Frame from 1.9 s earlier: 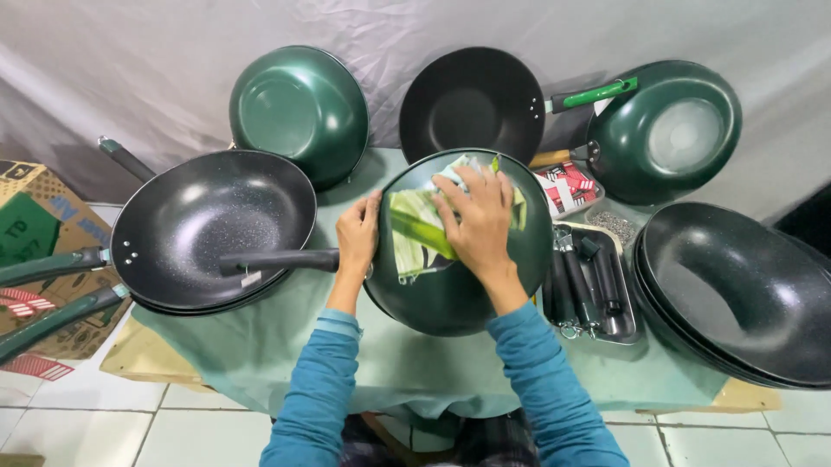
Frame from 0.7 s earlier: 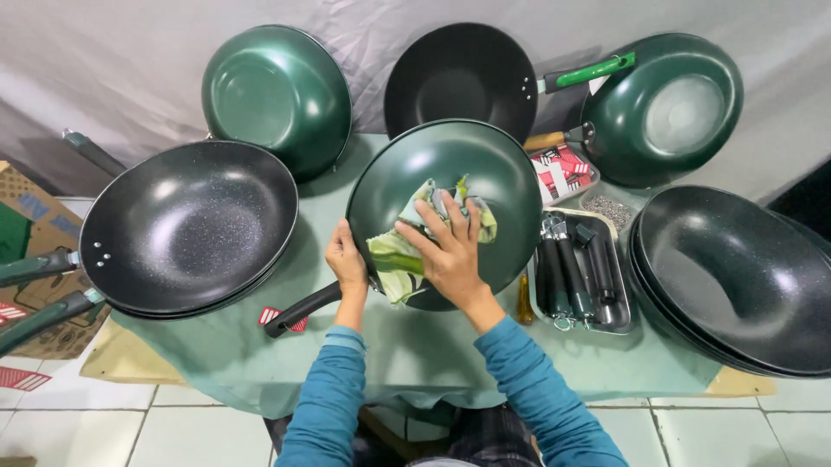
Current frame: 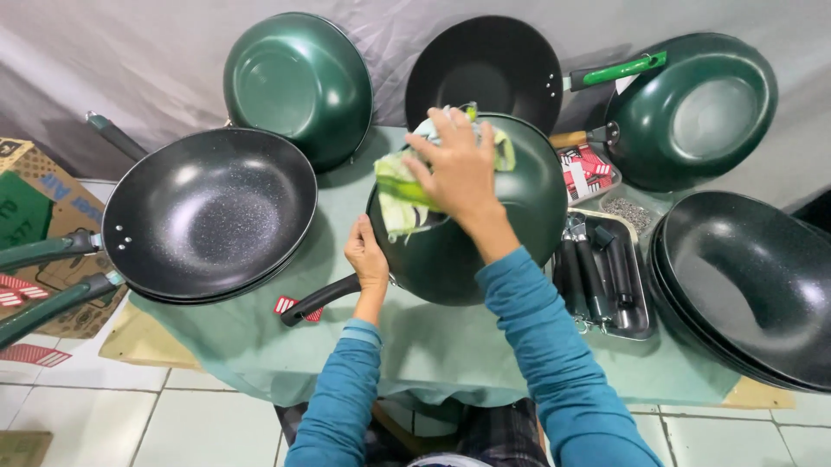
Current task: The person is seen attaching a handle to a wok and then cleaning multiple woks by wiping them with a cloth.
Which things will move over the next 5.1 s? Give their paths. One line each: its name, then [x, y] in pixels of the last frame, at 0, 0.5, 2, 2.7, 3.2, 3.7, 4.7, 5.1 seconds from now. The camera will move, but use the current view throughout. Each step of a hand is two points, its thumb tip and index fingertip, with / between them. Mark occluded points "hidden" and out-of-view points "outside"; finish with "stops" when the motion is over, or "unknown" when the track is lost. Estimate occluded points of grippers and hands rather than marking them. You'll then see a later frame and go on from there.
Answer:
green patterned wiping cloth: [435, 171] [491, 148] [573, 232] [525, 246] [531, 190] [526, 182] [432, 245] [440, 252]
left hand: [361, 218]/[377, 235] [381, 181]/[388, 189] [405, 141]/[407, 169] stops
right hand: [404, 158]/[410, 140] [477, 119]/[486, 117] [568, 245]/[570, 234] [545, 240]/[549, 222] [536, 200]/[520, 171] [508, 173]/[509, 155] [391, 265]/[389, 259] [398, 274]/[393, 264]

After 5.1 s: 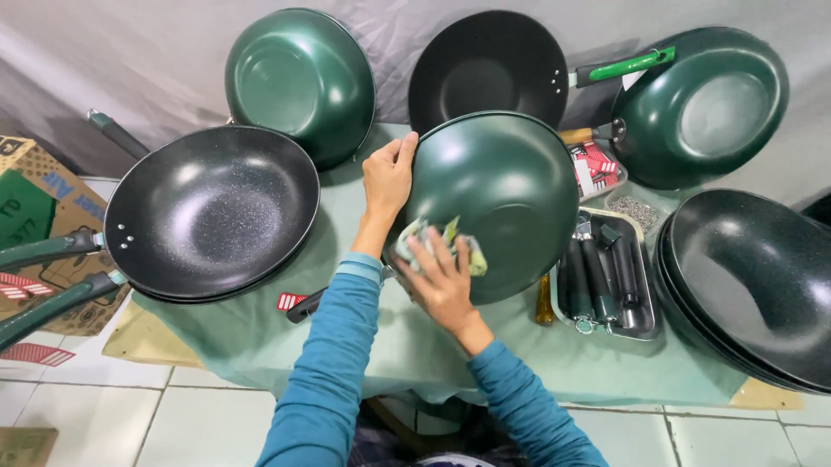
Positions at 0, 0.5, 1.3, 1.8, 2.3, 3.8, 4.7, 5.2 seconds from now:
green patterned wiping cloth: [441, 248] [465, 298] [500, 294] [483, 266] [526, 225] [464, 226] [488, 141] [570, 194]
right hand: [399, 270]/[395, 260] [444, 315]/[436, 304] [495, 295]/[510, 277] [461, 274]/[463, 257] [518, 221]/[532, 200] [432, 230]/[421, 217] [459, 127]/[458, 112] [576, 169]/[577, 163]

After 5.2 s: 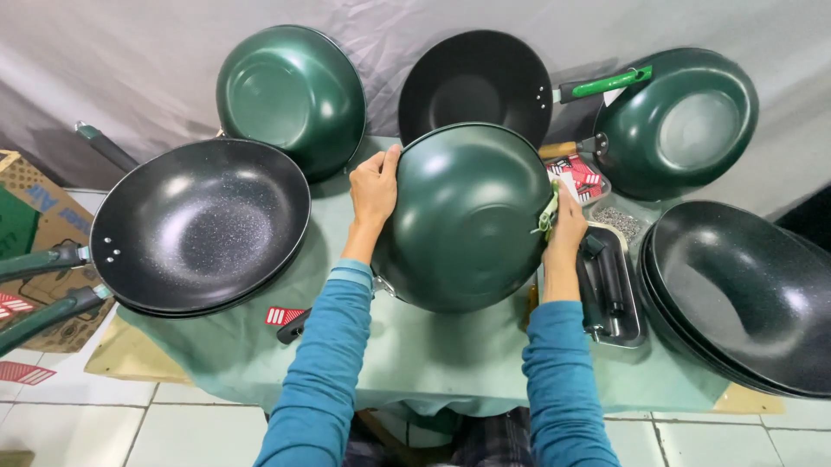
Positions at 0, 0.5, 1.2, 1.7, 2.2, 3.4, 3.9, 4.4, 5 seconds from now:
green patterned wiping cloth: [553, 208] [517, 280] [554, 262] [493, 305] [464, 268] [464, 290] [438, 222] [483, 166] [485, 227]
right hand: [558, 184]/[559, 178] [544, 273]/[550, 261] [552, 260]/[588, 251] [504, 298]/[524, 297] [452, 282]/[440, 272] [453, 317]/[440, 312] [403, 237]/[398, 221] [460, 158]/[463, 142] [456, 233]/[464, 212]

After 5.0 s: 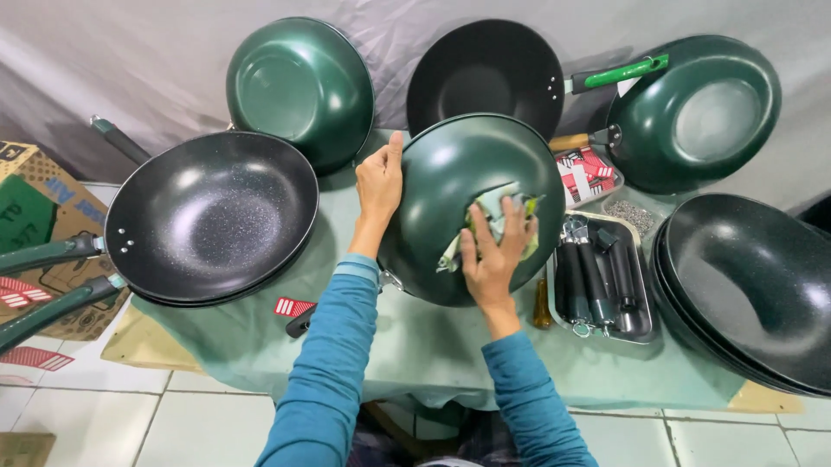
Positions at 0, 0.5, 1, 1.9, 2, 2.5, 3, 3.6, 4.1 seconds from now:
green patterned wiping cloth: [493, 221] [507, 273] [540, 144] [561, 175] [567, 203] [535, 188] [480, 174] [419, 255] [431, 274]
left hand: [396, 138]/[402, 169] [400, 138]/[403, 171] [404, 145]/[409, 165] [405, 146]/[408, 166] [403, 146]/[407, 164] [399, 149]/[404, 166] [401, 152]/[407, 174] [409, 160]/[423, 169] [422, 158]/[427, 172]
right hand: [464, 227]/[473, 205] [487, 280]/[498, 260] [534, 135]/[535, 123] [560, 156]/[565, 147] [568, 181]/[568, 176] [524, 182]/[542, 158] [444, 174]/[453, 156] [383, 279]/[382, 271] [399, 298]/[398, 293]

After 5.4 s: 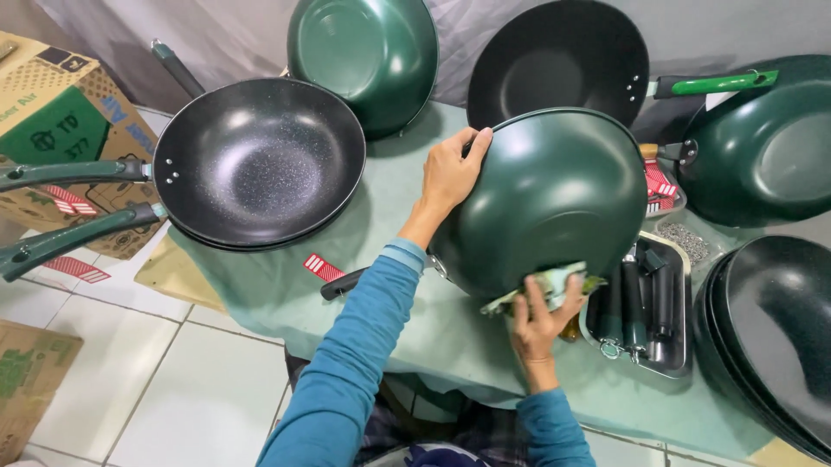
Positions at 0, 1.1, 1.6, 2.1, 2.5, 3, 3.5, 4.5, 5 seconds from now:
green wok with black interior and green-black handle: [539, 210] [539, 208] [540, 209] [539, 207] [537, 205] [538, 205] [539, 204] [549, 217] [552, 221]
green patterned wiping cloth: [549, 288] [532, 159] [575, 138] [642, 217] [578, 289] [594, 254] [531, 206] [553, 140] [560, 149]
left hand: [486, 133]/[486, 147] [487, 133]/[487, 145] [487, 135]/[486, 146] [484, 133]/[483, 144] [482, 131]/[481, 144] [483, 132]/[482, 145] [482, 132]/[482, 144] [451, 286]/[458, 283] [430, 255]/[447, 270]
right hand: [521, 295]/[530, 279] [491, 167]/[488, 154] [550, 131]/[547, 114] [658, 186]/[654, 173] [606, 267]/[599, 262] [591, 249]/[623, 236] [491, 217]/[491, 196] [511, 136]/[529, 132] [516, 148]/[535, 140]

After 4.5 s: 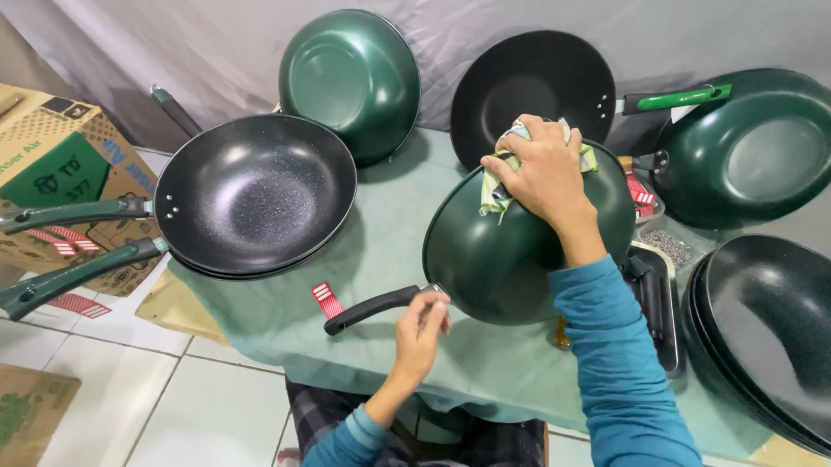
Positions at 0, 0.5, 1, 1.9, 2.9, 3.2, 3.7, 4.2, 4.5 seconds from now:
green wok with black interior and green-black handle: [528, 233] [532, 238] [515, 278] [494, 284] [506, 251] [508, 241] [516, 245] stops
green patterned wiping cloth: [526, 162] [532, 170] [560, 253] [530, 363] [499, 341] [496, 331] [489, 322] [462, 276] [508, 256]
left hand: [440, 305]/[447, 301] [420, 276]/[438, 290] [404, 296]/[405, 304] [395, 252]/[394, 247] [454, 319]/[451, 304] [450, 296]/[445, 285] [447, 296]/[444, 292] [443, 295]/[446, 296] [443, 299]/[443, 299]
right hand: [487, 161]/[503, 156] [491, 171]/[508, 164] [529, 258]/[554, 242] [502, 383]/[509, 369] [470, 348]/[479, 337] [467, 336]/[478, 325] [493, 314]/[491, 310] [458, 291]/[445, 269] [517, 269]/[508, 261]

